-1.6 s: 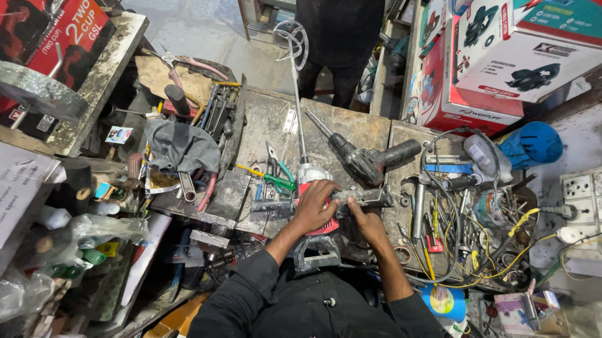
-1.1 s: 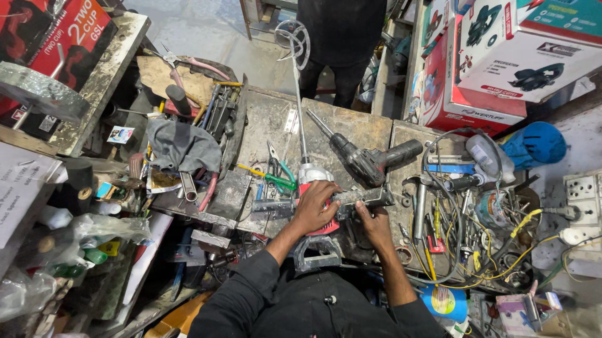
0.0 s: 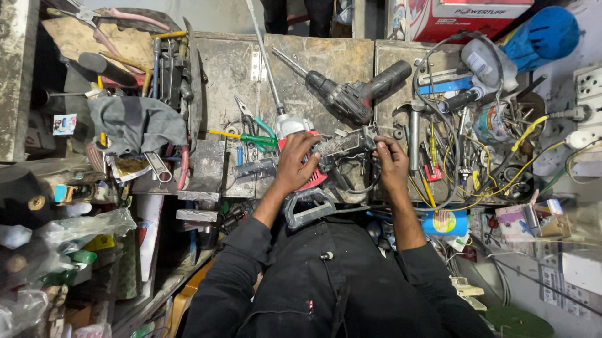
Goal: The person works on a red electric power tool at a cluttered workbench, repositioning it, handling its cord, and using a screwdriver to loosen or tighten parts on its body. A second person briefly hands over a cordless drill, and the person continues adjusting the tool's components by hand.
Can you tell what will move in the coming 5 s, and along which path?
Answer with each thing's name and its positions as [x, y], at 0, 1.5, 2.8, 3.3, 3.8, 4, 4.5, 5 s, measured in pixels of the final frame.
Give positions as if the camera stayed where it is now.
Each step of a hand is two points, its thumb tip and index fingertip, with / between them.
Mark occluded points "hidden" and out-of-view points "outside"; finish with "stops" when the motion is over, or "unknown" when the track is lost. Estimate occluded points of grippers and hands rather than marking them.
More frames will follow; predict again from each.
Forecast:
right hand: [380, 144]/[375, 138] [372, 132]/[379, 120] [549, 106]/[576, 112] [575, 126]/outside [400, 117]/[440, 118] [391, 95]/[429, 111] [368, 98]/[420, 97] [382, 105]/[430, 97]

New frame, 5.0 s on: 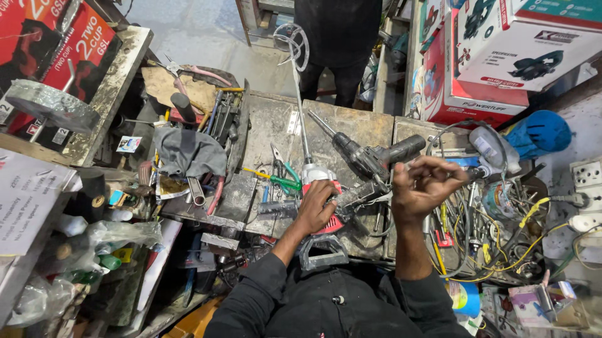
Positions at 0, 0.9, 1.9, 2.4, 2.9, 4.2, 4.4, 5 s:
right hand: [398, 165]/[441, 164] [327, 207]/[337, 188] [417, 159]/[429, 157] [524, 184]/[569, 184] [436, 167]/[465, 152] [428, 124]/[413, 107] [388, 118]/[427, 103] [370, 147]/[405, 136]

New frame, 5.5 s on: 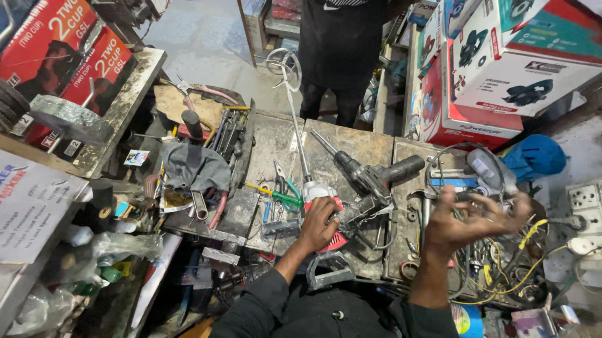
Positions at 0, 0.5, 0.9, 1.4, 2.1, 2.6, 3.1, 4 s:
left hand: [336, 221]/[336, 212] [337, 222]/[336, 212] [338, 222]/[338, 212] [338, 221]/[339, 211] [350, 218]/[346, 209] [352, 214]/[347, 202] [349, 214]/[347, 200] [358, 220]/[358, 197]
right hand: [454, 192]/[513, 205] [387, 206]/[396, 196] [382, 214]/[394, 202] [355, 227]/[361, 224] [360, 220]/[365, 208] [360, 213]/[363, 204] [361, 207]/[363, 202] [366, 205]/[369, 198]

